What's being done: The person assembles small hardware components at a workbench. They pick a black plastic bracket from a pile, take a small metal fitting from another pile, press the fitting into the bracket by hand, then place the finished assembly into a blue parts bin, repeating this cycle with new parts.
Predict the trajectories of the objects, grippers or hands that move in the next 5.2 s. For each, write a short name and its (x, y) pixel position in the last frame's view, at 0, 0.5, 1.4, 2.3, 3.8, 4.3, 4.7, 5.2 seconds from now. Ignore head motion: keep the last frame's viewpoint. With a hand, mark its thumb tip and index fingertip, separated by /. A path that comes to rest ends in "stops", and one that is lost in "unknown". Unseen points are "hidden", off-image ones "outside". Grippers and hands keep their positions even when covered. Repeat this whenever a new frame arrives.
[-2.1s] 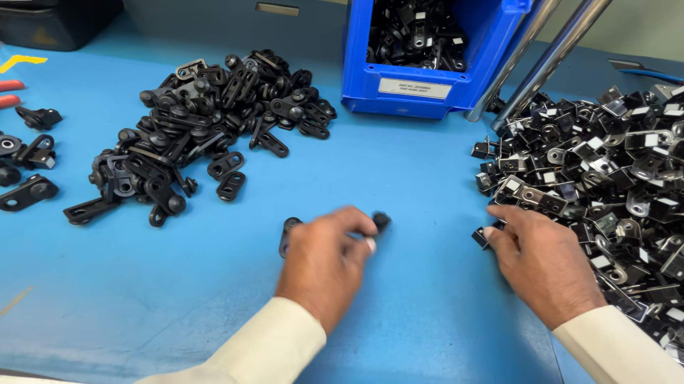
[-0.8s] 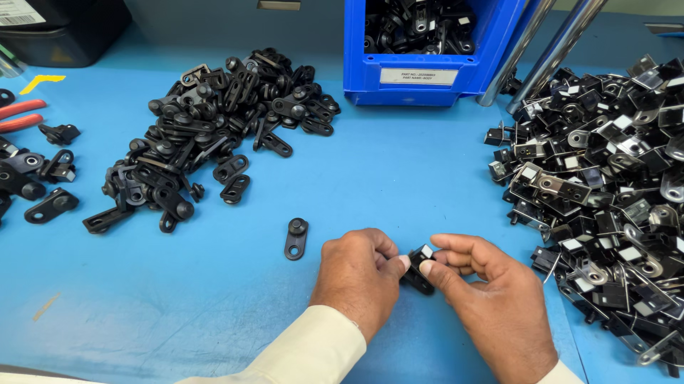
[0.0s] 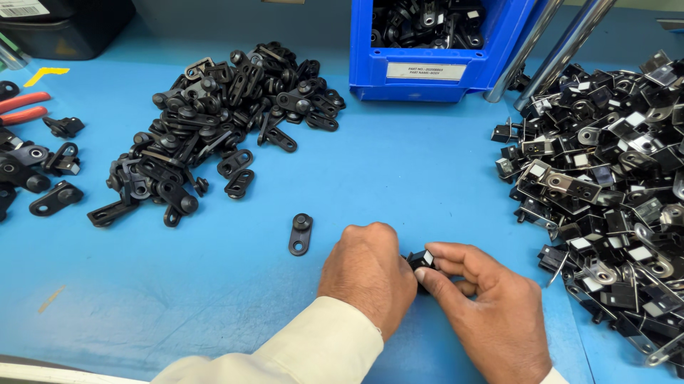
black plastic bracket: (417, 282) (410, 264) (409, 265) (400, 245) (410, 255) (414, 241) (420, 244) (452, 247)
metal fitting with black and white block: (422, 260) (416, 262) (410, 252) (405, 235) (411, 244) (419, 235) (416, 239) (449, 250)
left hand: (403, 264)/(388, 277) (398, 267)/(389, 261) (415, 263)/(400, 255) (407, 254)/(393, 230) (415, 256)/(407, 234) (428, 248)/(411, 222) (428, 252)/(403, 233) (443, 240)/(445, 245)
right hand: (422, 273)/(433, 245) (423, 277)/(415, 241) (421, 245)/(417, 242) (421, 230)/(418, 229) (432, 258)/(426, 261) (436, 255)/(426, 261) (440, 257)/(431, 260) (460, 250)/(453, 257)

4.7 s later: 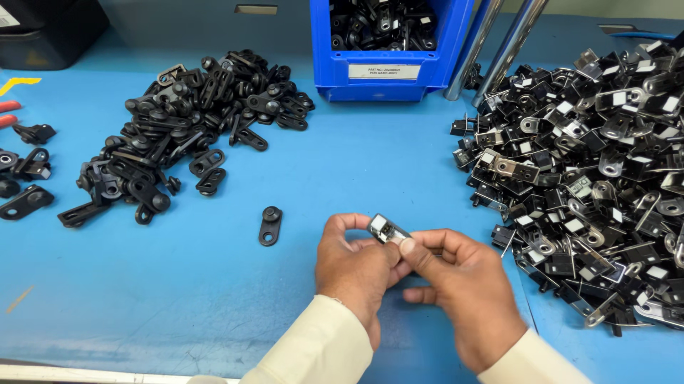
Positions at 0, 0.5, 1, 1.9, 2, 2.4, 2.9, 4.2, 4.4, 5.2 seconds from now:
black plastic bracket: (390, 235) (419, 236) (412, 227) (405, 234) (410, 234) (388, 221) (404, 231) hidden hidden hidden
metal fitting with black and white block: (386, 230) (417, 239) (411, 229) (406, 232) (409, 236) (387, 222) (405, 227) hidden hidden hidden
black plastic bracket: (270, 226) (270, 226) (270, 226) (270, 226) (270, 226) (270, 226) (270, 226) (270, 226) (279, 220) (347, 255)
metal fitting with black and white block: hidden hidden hidden hidden hidden hidden hidden hidden (440, 155) (391, 181)
left hand: (396, 241)/(374, 226) (409, 228)/(412, 234) (404, 218)/(404, 222) (395, 211)/(398, 235) (401, 217)/(404, 238) (391, 214)/(381, 230) (400, 222)/(393, 231) (293, 244)/(265, 206) (290, 239)/(284, 208) (361, 284)/(359, 241)
right hand: (409, 246)/(402, 251) (428, 239)/(422, 246) (429, 234)/(415, 241) (423, 232)/(413, 254) (418, 230)/(410, 253) (399, 265)/(392, 265) (421, 233)/(412, 233) (451, 209)/(438, 202) (442, 157)/(441, 135) (377, 198)/(388, 171)

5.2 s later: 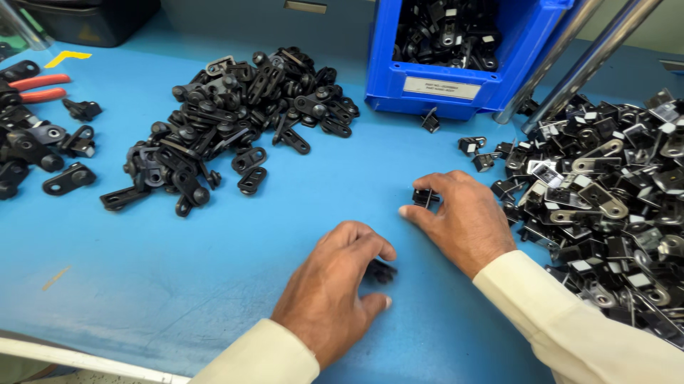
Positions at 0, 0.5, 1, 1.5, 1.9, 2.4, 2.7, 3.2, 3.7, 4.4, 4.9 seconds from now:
black plastic bracket: (379, 272) (360, 276) (369, 254) (375, 260) (374, 261) (370, 258) (368, 256) (368, 241) (373, 246) (360, 225) (364, 238)
metal fitting with black and white block: (425, 197) (437, 211) (429, 244) (399, 254) (386, 248) (379, 250) (377, 255) (377, 239) (375, 231) (369, 224) (370, 236)
left hand: (388, 303)/(391, 258) (374, 306)/(337, 252) (343, 246)/(341, 233) (364, 258)/(353, 256) (359, 258)/(356, 255) (363, 262)/(350, 271) (367, 262)/(348, 257) (358, 239)/(361, 232) (360, 232)/(341, 222) (371, 238)/(349, 229) (352, 237)/(335, 223)
right hand: (409, 214)/(422, 187) (422, 217)/(427, 197) (425, 255)/(424, 221) (398, 271)/(399, 235) (387, 260)/(388, 228) (383, 263)/(382, 234) (385, 269)/(372, 244) (375, 251)/(378, 224) (371, 242)/(368, 224) (376, 223)/(372, 220) (372, 225)/(368, 218)

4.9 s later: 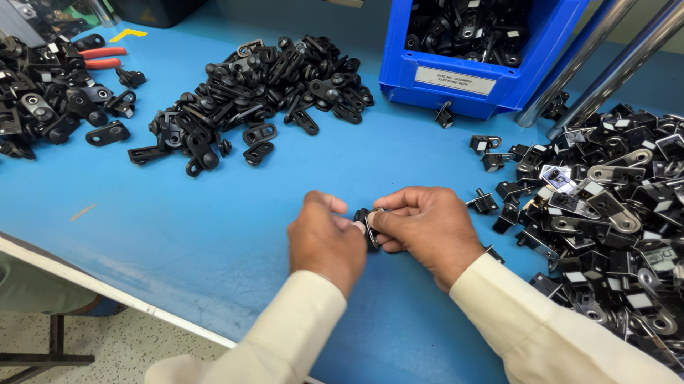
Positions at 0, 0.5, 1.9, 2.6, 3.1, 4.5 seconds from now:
black plastic bracket: (366, 227) (360, 220) (379, 224) (391, 228) (412, 242) (421, 230)
metal fitting with black and white block: (372, 226) (364, 214) (376, 219) (389, 225) (415, 243) (420, 231)
left hand: (354, 224)/(339, 209) (371, 225)/(356, 203) (381, 238)/(379, 211) (398, 234)/(382, 216) (402, 225)/(403, 235) (408, 210)/(403, 228)
right hand: (374, 215)/(373, 209) (380, 209)/(381, 204) (391, 241)/(387, 251) (416, 236)/(407, 241) (438, 238)/(424, 254) (440, 231)/(429, 228)

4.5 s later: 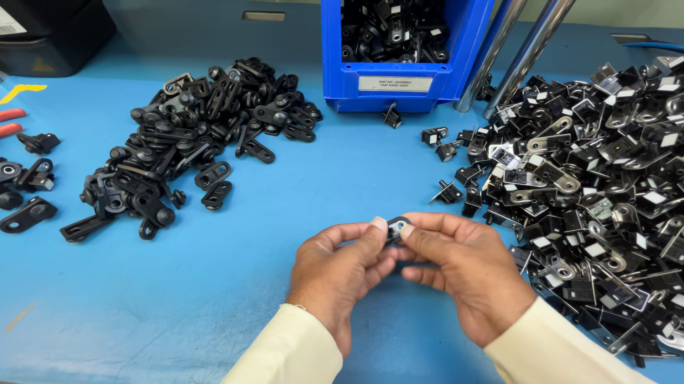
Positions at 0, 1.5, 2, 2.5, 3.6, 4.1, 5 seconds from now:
black plastic bracket: (216, 194) (223, 193) (240, 201) (336, 236) (345, 242) (346, 245) (349, 232)
metal fitting with black and white block: hidden (470, 247) (451, 240) (434, 243) (354, 228) (351, 234) (357, 227)
left hand: (381, 215)/(379, 232) (225, 208)/(214, 182) (243, 214)/(247, 195) (303, 236)/(302, 214) (332, 241)/(325, 240) (326, 237)/(330, 237) (353, 239)/(340, 226)
right hand: (414, 226)/(402, 225) (479, 246)/(485, 226) (442, 253)/(445, 226) (429, 256)/(438, 220) (354, 240)/(356, 216) (352, 246)/(346, 216) (363, 227)/(358, 220)

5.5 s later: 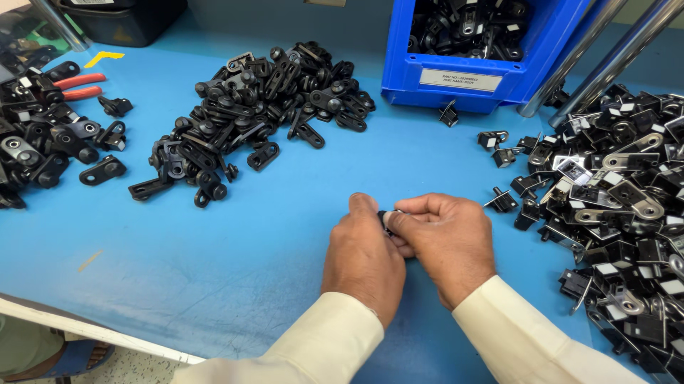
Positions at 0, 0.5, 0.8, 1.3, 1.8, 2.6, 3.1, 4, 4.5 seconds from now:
black plastic bracket: (385, 221) (382, 234) (397, 240) (397, 247) (395, 233) (405, 227) (401, 223) (421, 232) (428, 232)
metal fitting with black and white block: (389, 221) (384, 229) (394, 236) (392, 241) (392, 226) (401, 222) (396, 222) (428, 236) (431, 235)
left hand: (378, 236)/(372, 207) (390, 240)/(383, 220) (408, 252)/(400, 229) (398, 253)/(394, 228) (397, 239)/(393, 215) (407, 239)/(392, 215) (413, 225)/(386, 217) (429, 232)/(414, 219) (429, 230)/(419, 229)
right hand: (392, 218)/(396, 212) (418, 227)/(411, 238) (410, 235)/(413, 251) (412, 236)/(409, 250) (409, 236)/(407, 249) (417, 248)/(412, 256) (421, 249)/(416, 242) (449, 241)/(439, 245) (440, 238)/(429, 250)

